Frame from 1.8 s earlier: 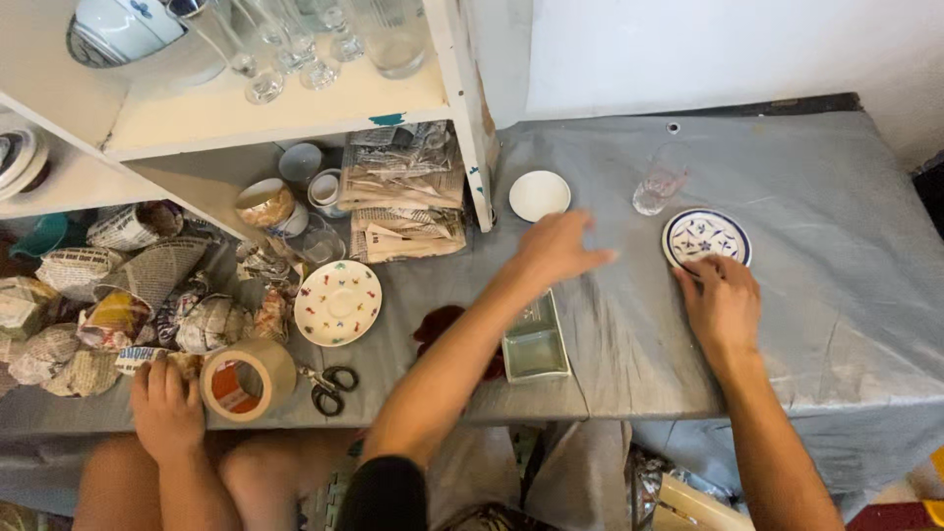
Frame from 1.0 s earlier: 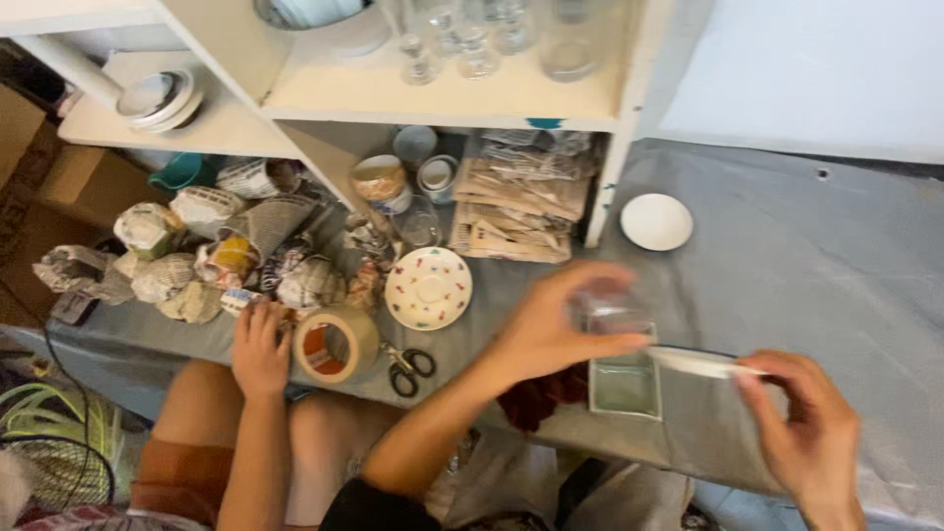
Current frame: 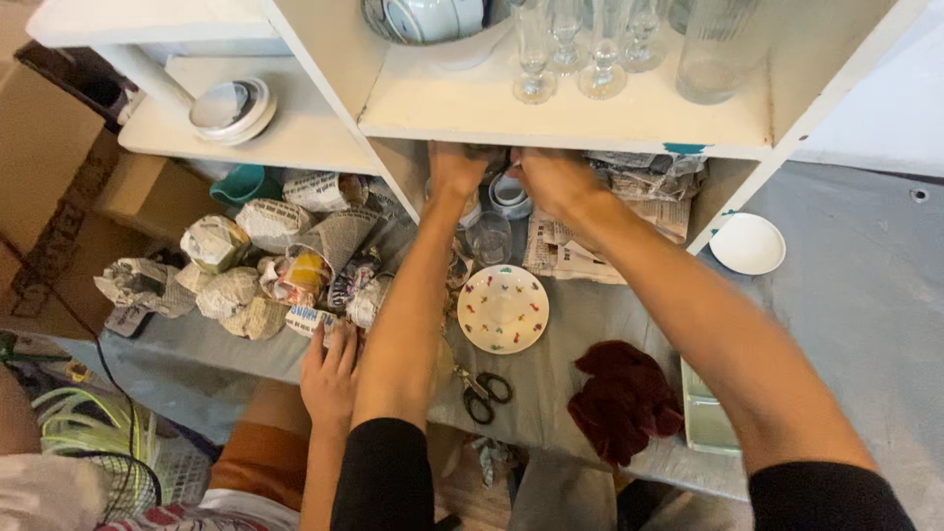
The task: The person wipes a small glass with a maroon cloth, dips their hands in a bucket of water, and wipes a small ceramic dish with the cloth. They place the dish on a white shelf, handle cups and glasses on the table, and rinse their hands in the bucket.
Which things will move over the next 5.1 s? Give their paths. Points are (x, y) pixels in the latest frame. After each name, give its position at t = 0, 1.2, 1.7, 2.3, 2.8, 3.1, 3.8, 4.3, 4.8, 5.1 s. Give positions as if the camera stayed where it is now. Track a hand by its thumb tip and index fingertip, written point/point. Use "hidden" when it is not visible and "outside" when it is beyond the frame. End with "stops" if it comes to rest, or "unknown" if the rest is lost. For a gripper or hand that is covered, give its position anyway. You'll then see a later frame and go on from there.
small round white dish: (746, 243) (746, 243) (731, 252) (550, 263) (485, 291) (482, 289) (489, 293) (493, 298) (497, 300) (499, 309)
green rectangular divided dish: (711, 404) (711, 404) (711, 404) (711, 404) (699, 380) (721, 364) (506, 310) (513, 286) (519, 298) (519, 298)
left hand: (496, 145)/(485, 120) (507, 213)/(496, 194) (618, 312)/(607, 294) (516, 277)/(530, 278) (460, 291)/(450, 276) (452, 282)/(447, 264) (473, 270)/(478, 256) (478, 271)/(492, 267) (492, 272)/(481, 250) (565, 333)/(567, 307)
right hand: (515, 175)/(521, 160) (662, 286)/(649, 262) (731, 279)/(735, 271) (654, 340)/(661, 307) (720, 344)/(719, 337) (748, 328)/(751, 314) (536, 276)/(535, 277) (532, 266)/(534, 267) (602, 332)/(606, 306) (754, 453)/(775, 404)

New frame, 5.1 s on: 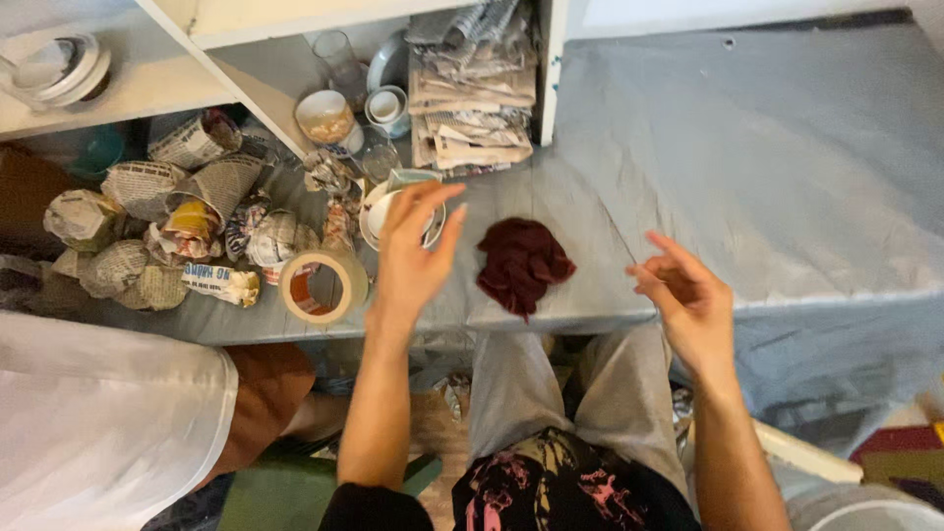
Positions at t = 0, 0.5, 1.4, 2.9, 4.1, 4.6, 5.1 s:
maroon cloth: (522, 264) (554, 252) (690, 266) (758, 237) stops
left hand: (458, 214)/(454, 188) (559, 249)/(560, 228) (662, 292)/(686, 255) (463, 304)/(460, 291) (313, 184)/(282, 170) (286, 151)/(270, 148) (347, 172)/(332, 182)
right hand: (644, 282)/(651, 236) (633, 366)/(643, 325) (672, 300)/(701, 270) (520, 309)/(518, 294) (507, 318)/(502, 299) (507, 316)/(503, 298) (528, 308)/(521, 292)

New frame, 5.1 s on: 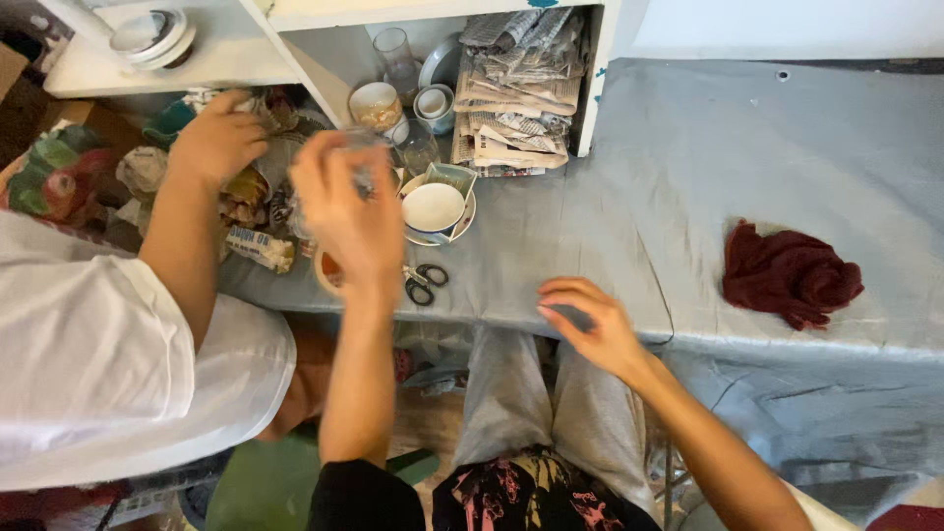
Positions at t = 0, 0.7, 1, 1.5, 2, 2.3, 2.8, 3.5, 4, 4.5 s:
small clear glass: (358, 167) outside outside outside outside outside outside outside outside outside
left hand: (389, 159)/(373, 166) outside outside outside outside outside outside outside outside outside
right hand: (543, 316)/(538, 299) outside/(941, 530) outside outside outside outside outside outside outside outside

